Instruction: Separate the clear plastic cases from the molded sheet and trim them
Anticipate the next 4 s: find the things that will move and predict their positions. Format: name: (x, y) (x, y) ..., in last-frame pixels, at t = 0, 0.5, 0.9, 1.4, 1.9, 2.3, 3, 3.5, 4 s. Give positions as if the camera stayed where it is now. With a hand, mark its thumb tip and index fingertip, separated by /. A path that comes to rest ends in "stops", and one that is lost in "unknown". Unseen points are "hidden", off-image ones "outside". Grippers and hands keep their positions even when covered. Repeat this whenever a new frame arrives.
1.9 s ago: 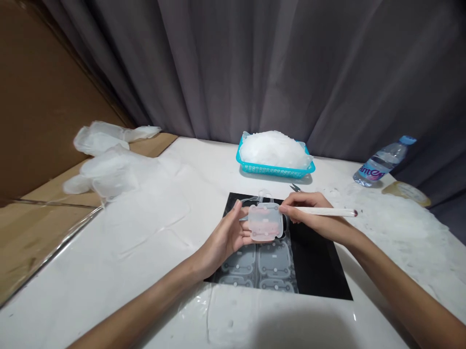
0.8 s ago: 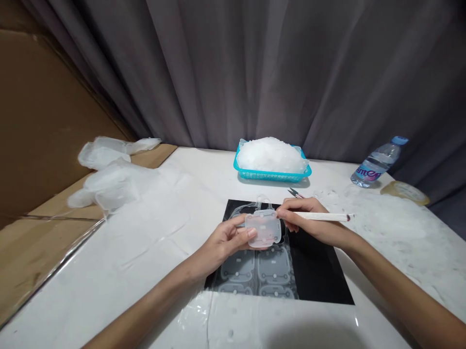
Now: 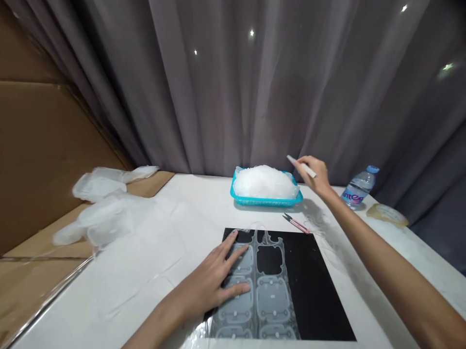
white craft knife: (302, 167) (291, 244) (271, 281) (273, 299) (282, 307) (280, 298) (295, 232) (278, 258) (273, 263)
clear molded plastic sheet: (255, 294) (257, 296) (257, 299) (257, 301) (258, 300) (258, 301) stops
clear plastic case: (242, 260) (242, 260) (242, 260) (242, 260) (242, 260) (241, 260) (237, 252) (230, 251) (231, 253)
left hand: (245, 287)/(248, 245) (243, 290)/(246, 244) (242, 292)/(247, 246) (246, 293)/(249, 248) (246, 296)/(248, 248) (247, 294)/(245, 237) (252, 252)/(252, 249) (244, 242)/(239, 248) (242, 242)/(238, 248)
right hand: (295, 161)/(297, 168) (267, 234)/(262, 229) (250, 282)/(249, 281) (249, 287)/(249, 287) (253, 283)/(254, 287) (261, 252)/(253, 251) (260, 227)/(252, 228) (247, 258)/(250, 258) (245, 259)/(247, 260)

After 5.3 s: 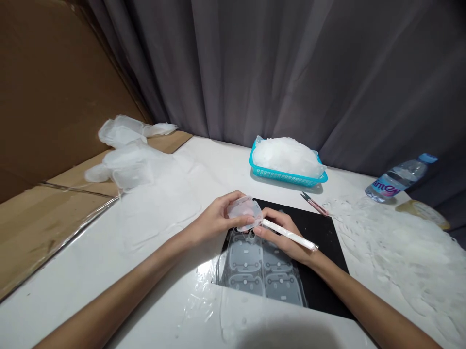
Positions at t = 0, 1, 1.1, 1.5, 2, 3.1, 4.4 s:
white craft knife: (288, 234) (283, 243) (282, 240) (286, 238) (290, 242) (295, 251) (313, 219)
clear plastic case: (244, 213) (239, 221) (240, 220) (241, 223) (241, 228) (243, 235) (269, 203)
left hand: (256, 218)/(252, 213) (249, 230)/(249, 218) (249, 228)/(249, 218) (257, 227)/(249, 221) (250, 224)/(243, 224) (257, 225)/(250, 226) (258, 228)/(259, 221)
right hand: (255, 230)/(257, 228) (254, 235)/(258, 236) (253, 239)/(256, 235) (255, 233)/(256, 236) (256, 233)/(262, 240) (267, 228)/(264, 234) (284, 192)/(284, 201)

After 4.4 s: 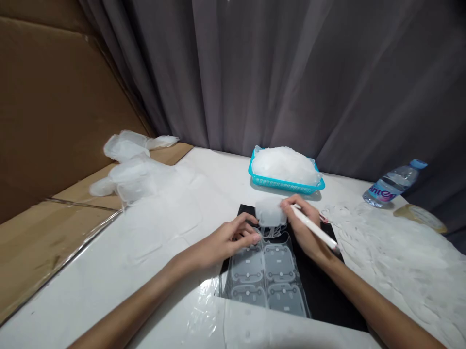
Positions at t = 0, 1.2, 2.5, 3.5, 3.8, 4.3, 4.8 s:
white craft knife: (313, 227) (335, 272) (326, 287) (365, 227) (364, 217) (334, 231) (331, 239)
clear molded plastic sheet: (264, 269) (265, 263) (270, 260) (272, 258) (270, 255) (270, 264) (269, 263)
clear plastic case: (280, 263) (280, 263) (280, 263) (318, 195) (309, 214) (281, 253) (283, 256)
left hand: (261, 237)/(262, 229) (263, 234)/(257, 219) (288, 292)/(289, 244) (291, 292)/(283, 220) (287, 288)/(273, 213) (291, 258)/(297, 252) (291, 277)/(295, 257)
right hand: (285, 200)/(285, 209) (298, 264)/(297, 265) (293, 280)/(291, 276) (333, 202)/(324, 202) (321, 210)/(318, 216) (303, 238)/(285, 226) (293, 238)/(292, 245)

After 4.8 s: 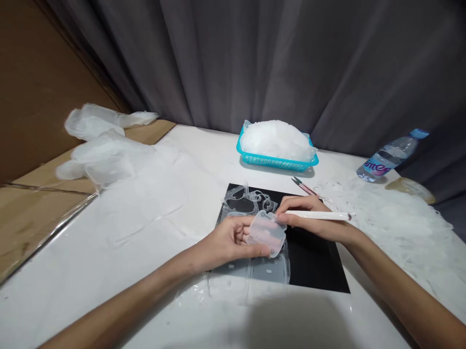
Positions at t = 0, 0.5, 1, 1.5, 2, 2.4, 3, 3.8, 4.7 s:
white craft knife: (316, 215) (321, 216) (304, 146) (281, 243) (288, 229) (290, 223) (274, 256) (278, 274) (270, 276)
clear plastic case: (267, 235) (266, 221) hidden hidden hidden hidden hidden hidden hidden
left hand: (273, 255)/(279, 235) (266, 249)/(272, 222) (248, 250)/(255, 214) (239, 258)/(249, 206) (241, 250)/(251, 212) (236, 258)/(251, 212) (239, 261)/(250, 213) (238, 258)/(249, 210) (240, 259)/(249, 201)
right hand: (277, 217)/(277, 223) (279, 213)/(283, 218) (299, 129)/(299, 135) (252, 239)/(251, 236) (257, 228)/(260, 228) (260, 221)/(262, 221) (247, 251)/(248, 251) (253, 252)/(246, 251) (247, 250)/(238, 239)

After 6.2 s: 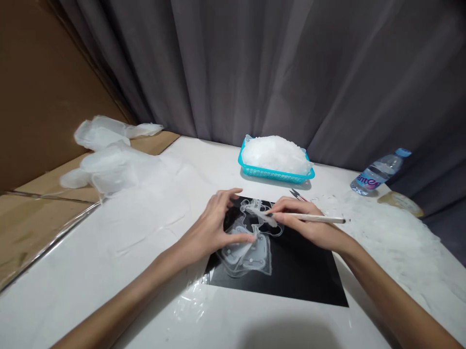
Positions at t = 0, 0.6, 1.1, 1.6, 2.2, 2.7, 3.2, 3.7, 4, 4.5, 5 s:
white craft knife: (309, 217) (290, 235) (290, 242) (289, 252) (298, 236) (301, 243) (303, 232) (302, 233) (301, 234) (299, 232) (297, 232)
clear molded plastic sheet: (250, 244) (246, 250) (247, 256) (249, 255) (255, 247) (254, 253) (257, 249) (257, 250) (257, 249) (255, 251) (256, 244)
clear plastic case: (264, 216) (240, 219) (242, 223) (241, 228) (233, 217) (242, 227) (244, 222) (247, 221) (249, 222) (250, 226) (239, 129)
left hand: (255, 238)/(246, 196) (256, 213)/(251, 219) (257, 221)/(246, 226) (256, 226)/(247, 231) (244, 213)/(235, 220) (244, 210)/(249, 224) (243, 207)/(256, 213) (230, 191)/(253, 204) (231, 190)/(254, 205) (237, 196)/(257, 210) (232, 110)/(245, 120)
right hand: (275, 215)/(268, 219) (260, 224)/(254, 223) (253, 237)/(256, 238) (255, 239)/(260, 242) (273, 212)/(269, 209) (263, 222)/(264, 230) (278, 211)/(276, 216) stops

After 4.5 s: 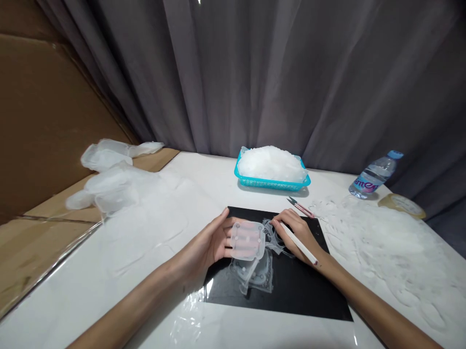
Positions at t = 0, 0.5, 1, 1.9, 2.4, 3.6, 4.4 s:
white craft knife: (298, 243) (296, 244) (294, 248) (304, 283) (290, 297) (305, 259) (296, 268)
clear molded plastic sheet: (254, 266) (254, 258) (255, 258) (252, 264) (243, 247) (251, 242) (248, 240)
clear plastic case: (247, 240) (234, 145) (252, 168) (244, 173) stops
left hand: (233, 211)/(253, 223) (225, 129)/(240, 135) (260, 176)/(254, 162) (251, 240)/(244, 243) (234, 231)/(238, 224) (255, 270)/(263, 252) (258, 263)/(265, 258)
right hand: (275, 223)/(275, 229) (275, 221)/(274, 228) (273, 223)/(271, 230) (275, 257)/(273, 247) (260, 263)/(259, 263) (277, 263)/(275, 262) (266, 269)/(269, 268)

